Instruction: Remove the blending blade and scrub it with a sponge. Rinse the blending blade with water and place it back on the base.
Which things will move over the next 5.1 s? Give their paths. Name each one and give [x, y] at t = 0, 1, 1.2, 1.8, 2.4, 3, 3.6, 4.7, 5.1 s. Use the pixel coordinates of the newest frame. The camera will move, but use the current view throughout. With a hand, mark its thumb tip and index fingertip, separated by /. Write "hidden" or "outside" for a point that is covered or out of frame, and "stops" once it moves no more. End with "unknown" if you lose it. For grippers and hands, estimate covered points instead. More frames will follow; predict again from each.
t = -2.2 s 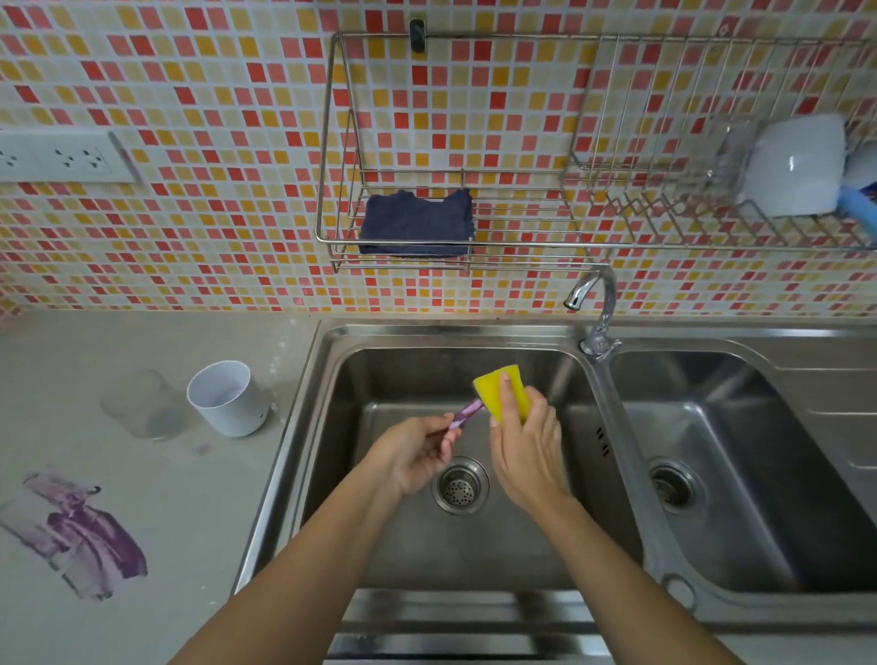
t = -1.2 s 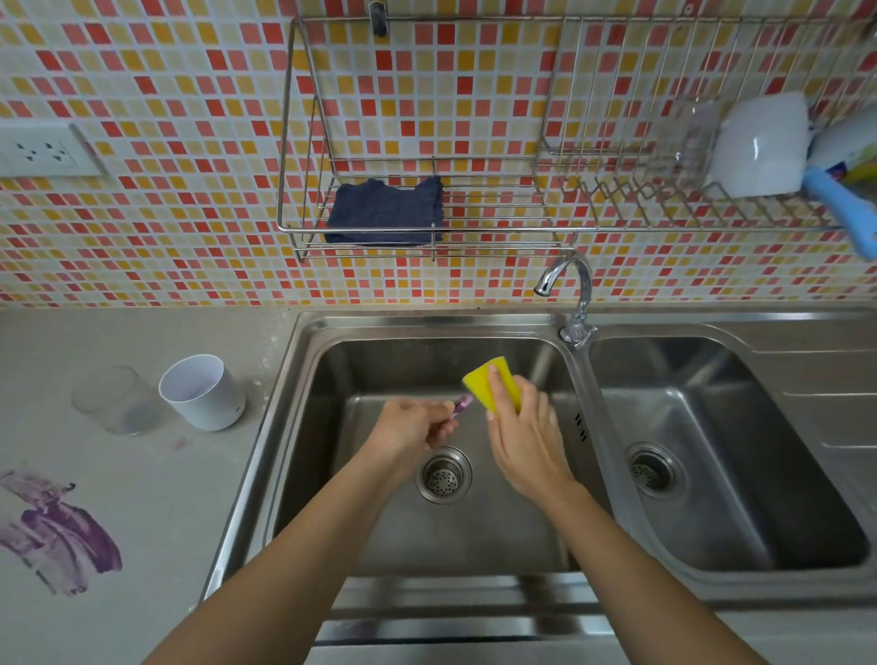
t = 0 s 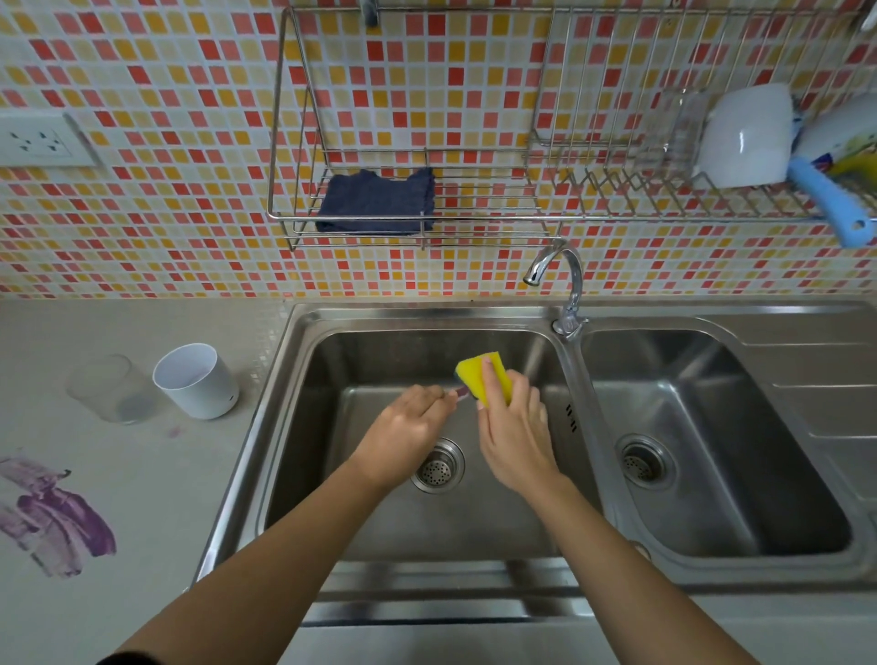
yellow sponge: [484, 377] [498, 377] [516, 377] [543, 357] [535, 345] [530, 343] [554, 342] [546, 357] [543, 336]
small white blending blade: [459, 394] [469, 391] [486, 388] [459, 374] [503, 350] [509, 347] [520, 345] [516, 359] [507, 348]
left hand: [439, 403]/[447, 394] [450, 395]/[459, 390] [461, 394]/[468, 392] [430, 387]/[435, 387] [495, 351]/[496, 354] [509, 347]/[516, 350] [513, 347]/[520, 352] [513, 323]/[515, 331] [511, 335]/[514, 338]
right hand: [483, 401]/[495, 356] [494, 401]/[506, 358] [507, 399]/[523, 357] [543, 370]/[561, 327] [525, 363]/[539, 329] [528, 361]/[546, 326] [535, 355]/[561, 326] [540, 370]/[561, 340] [534, 351]/[556, 318]

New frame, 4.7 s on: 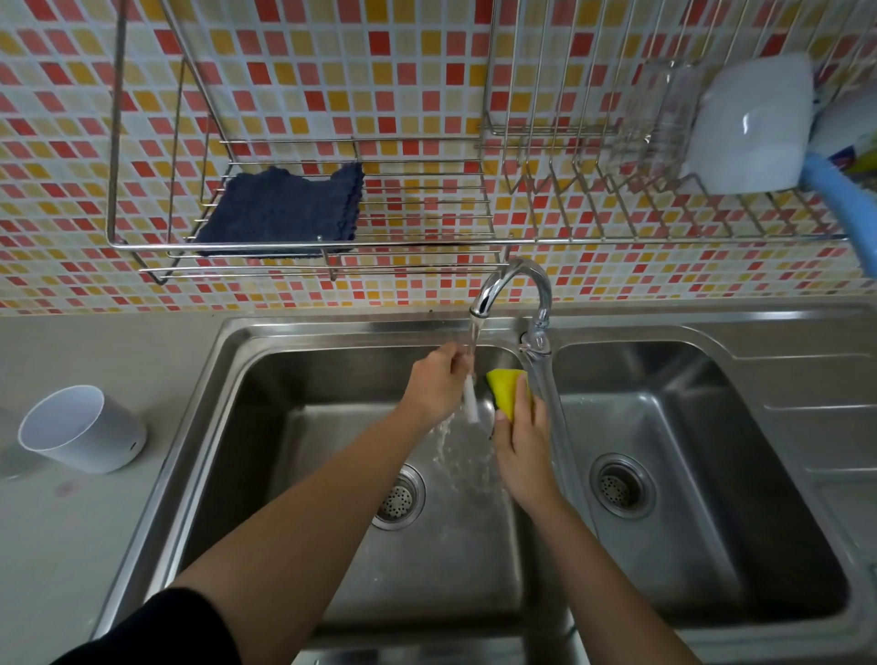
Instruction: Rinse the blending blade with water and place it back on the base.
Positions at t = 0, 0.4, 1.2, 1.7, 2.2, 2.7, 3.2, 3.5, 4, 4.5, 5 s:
yellow sponge: [506, 391] [501, 368] [506, 364] [507, 363] [506, 365] [482, 369] [526, 346] [473, 396] [455, 389] [453, 381] [443, 358]
small white blending blade: [470, 395] [459, 383] [468, 378] [475, 371] [473, 374] [454, 376] [430, 377] [410, 384] [390, 398] [384, 397] [331, 393]
left hand: [466, 352]/[470, 359] [464, 366]/[467, 372] [458, 375]/[469, 382] [461, 374]/[474, 379] [460, 375]/[470, 383] [450, 389]/[453, 387] [440, 395]/[438, 386] [421, 404]/[415, 394] [401, 416]/[393, 378] [397, 420]/[386, 380] [350, 406]/[331, 360]
right hand: [498, 407]/[524, 369] [490, 387]/[517, 345] [495, 387]/[515, 342] [486, 379]/[520, 336] [479, 379]/[509, 339] [464, 382]/[498, 337] [523, 358]/[536, 317] [461, 375]/[462, 370] [443, 386]/[455, 412] [447, 368]/[447, 389] [418, 352]/[420, 291]

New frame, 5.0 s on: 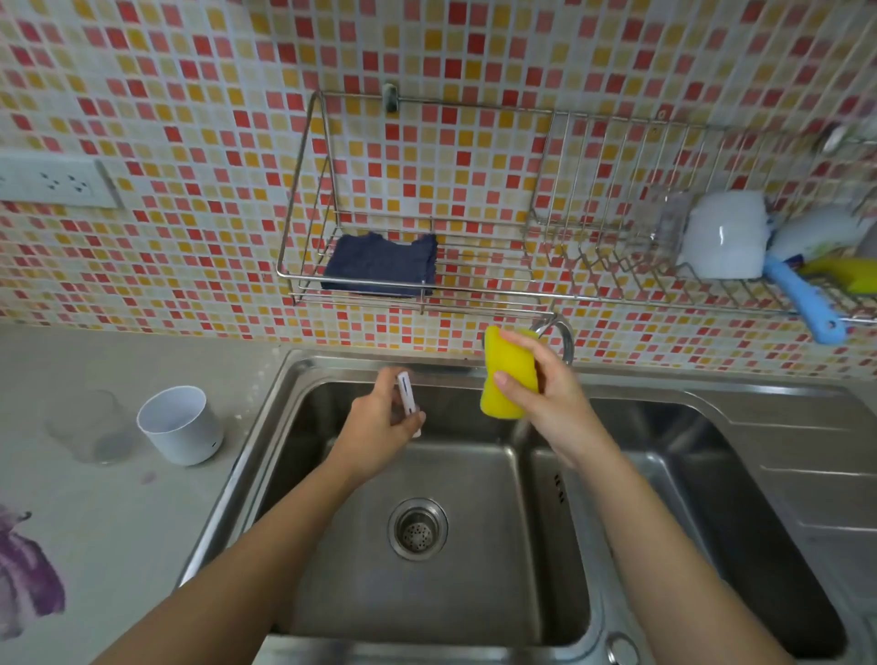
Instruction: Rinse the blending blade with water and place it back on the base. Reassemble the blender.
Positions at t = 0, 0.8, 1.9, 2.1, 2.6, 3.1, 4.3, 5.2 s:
yellow sponge: [508, 372] [463, 266] stops
small white blending blade: [408, 400] [374, 412] [161, 401] [172, 406] [179, 410] [188, 417] hidden hidden
white blender base: [180, 425] [180, 425] [180, 425] [183, 424] [192, 424] [199, 424] [207, 403] [176, 391]
clear blender cup: [92, 426] [92, 426] [92, 426] [92, 426] [92, 426] [109, 427] [187, 415] [180, 432]
left hand: [423, 412]/[410, 375] [388, 413]/[380, 396] [158, 380]/[166, 379] [167, 388]/[180, 388] [175, 398]/[189, 393] [95, 436]/[116, 366] [175, 442]/[183, 388] [168, 441]/[184, 392]
right hand: [491, 366]/[499, 321] [456, 249]/[462, 235] [164, 456]/[226, 400] [139, 451]/[195, 395] [144, 444]/[201, 395] [153, 457]/[210, 403] [199, 426]/[202, 356] [129, 401]/[169, 351]

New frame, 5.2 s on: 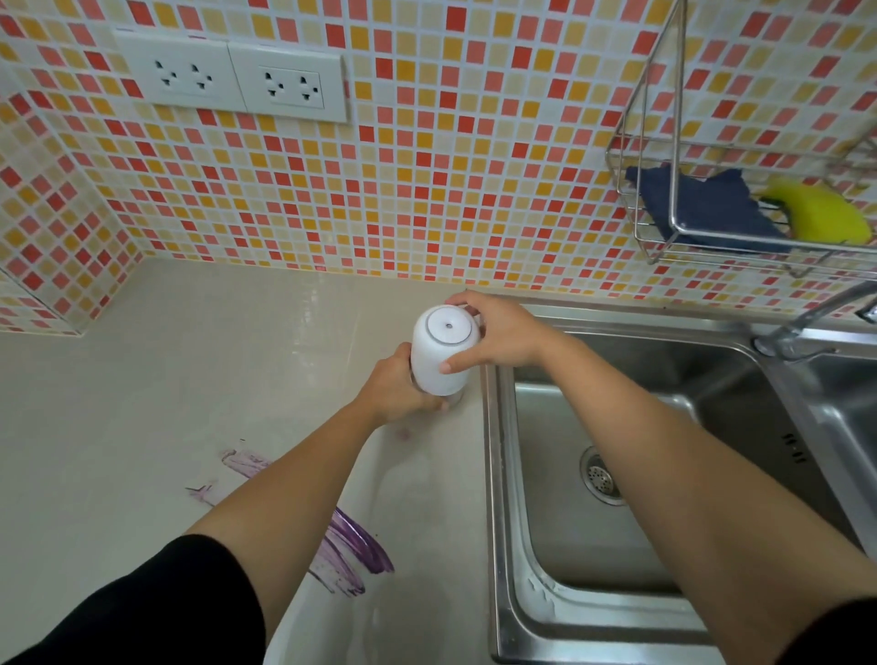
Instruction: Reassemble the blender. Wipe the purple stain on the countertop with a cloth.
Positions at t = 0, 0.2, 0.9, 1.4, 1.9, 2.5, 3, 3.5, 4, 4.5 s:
white blender base: [444, 350] [442, 355] [441, 369] stops
dark blue cloth: [706, 208] [706, 208] [706, 208] [706, 208] [706, 208] [708, 210] [771, 84] [256, 415] [194, 505] [203, 494]
left hand: [455, 405]/[429, 348] [452, 408]/[433, 346] [432, 416]/[423, 353] [405, 282]/[425, 227] [778, 137]/[756, 134] [697, 179]/[661, 181] outside [283, 347]/[267, 338] [221, 534]/[217, 490] [246, 484]/[244, 442]
right hand: [438, 368]/[444, 306] [440, 377]/[446, 311] [438, 395]/[454, 337] [503, 294]/[513, 240] outside [854, 225]/[838, 191] [827, 233]/[848, 161] [447, 490]/[452, 432] [438, 512]/[459, 467] [438, 513]/[459, 465]

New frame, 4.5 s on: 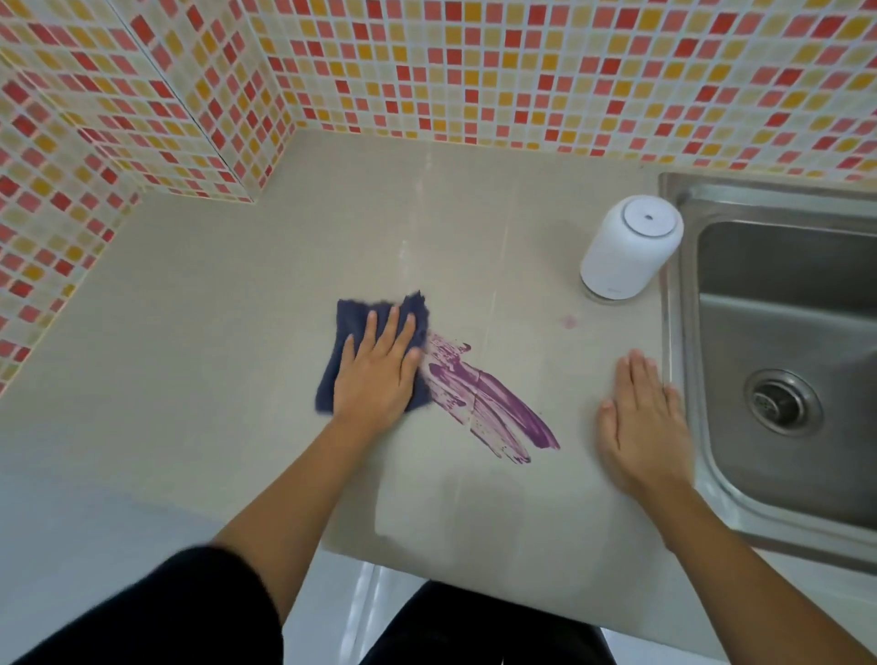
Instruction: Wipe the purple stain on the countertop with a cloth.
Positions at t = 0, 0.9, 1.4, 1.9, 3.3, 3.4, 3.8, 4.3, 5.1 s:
white blender base: [630, 247] [630, 247] [630, 247] [630, 247] [719, 191] [738, 182] [750, 147] [763, 135] [732, 143]
dark blue cloth: [374, 354] [410, 351] [450, 377] [462, 292] [488, 301] [486, 247] [514, 321] [579, 326] [526, 299]
left hand: [415, 348]/[408, 311] [444, 353]/[443, 327] [485, 379]/[483, 352] [494, 306]/[496, 282] [522, 298]/[525, 287] [525, 246]/[519, 234] [545, 334]/[554, 324] [608, 344]/[615, 332] [558, 299]/[566, 289]
right hand: [612, 402]/[630, 360] [612, 403]/[630, 358] [614, 404]/[630, 361] [627, 369]/[657, 329] [674, 238]/[740, 171] [686, 233]/[755, 165] [697, 207]/[773, 132] [701, 192]/[780, 121] [675, 201]/[746, 133]

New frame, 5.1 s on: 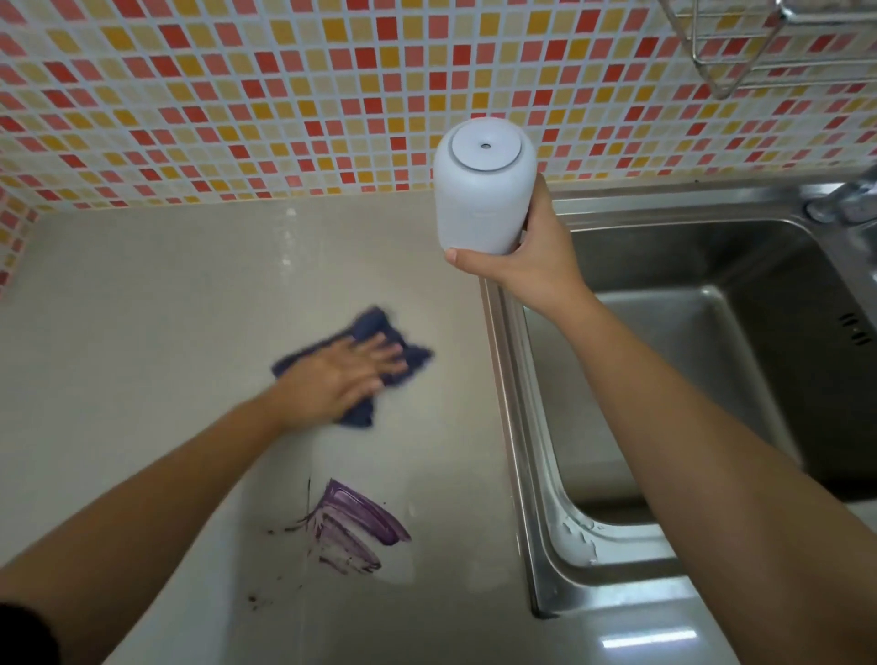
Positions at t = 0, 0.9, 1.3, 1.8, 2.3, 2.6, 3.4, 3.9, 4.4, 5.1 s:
white blender base: [484, 186] [377, 282] stops
dark blue cloth: [354, 366] [180, 431] [124, 423] outside [204, 619] [380, 532] [253, 563] [215, 630] [330, 647] [265, 577]
left hand: [379, 365]/[395, 344] [225, 430]/[234, 394] [168, 402]/[170, 372] [59, 587]/[46, 547] [216, 582]/[195, 548] [425, 544]/[419, 493] [307, 523]/[292, 476] [283, 610]/[267, 547] [371, 638]/[360, 568] [298, 574]/[292, 521]
right hand: [449, 253]/[500, 171] [361, 336]/[392, 263] [400, 375]/[447, 320] [467, 511]/[499, 444] [475, 512]/[500, 439] [491, 501]/[501, 438] [502, 500]/[501, 438] [500, 505]/[498, 439] [495, 506]/[498, 439] [493, 506]/[494, 441]

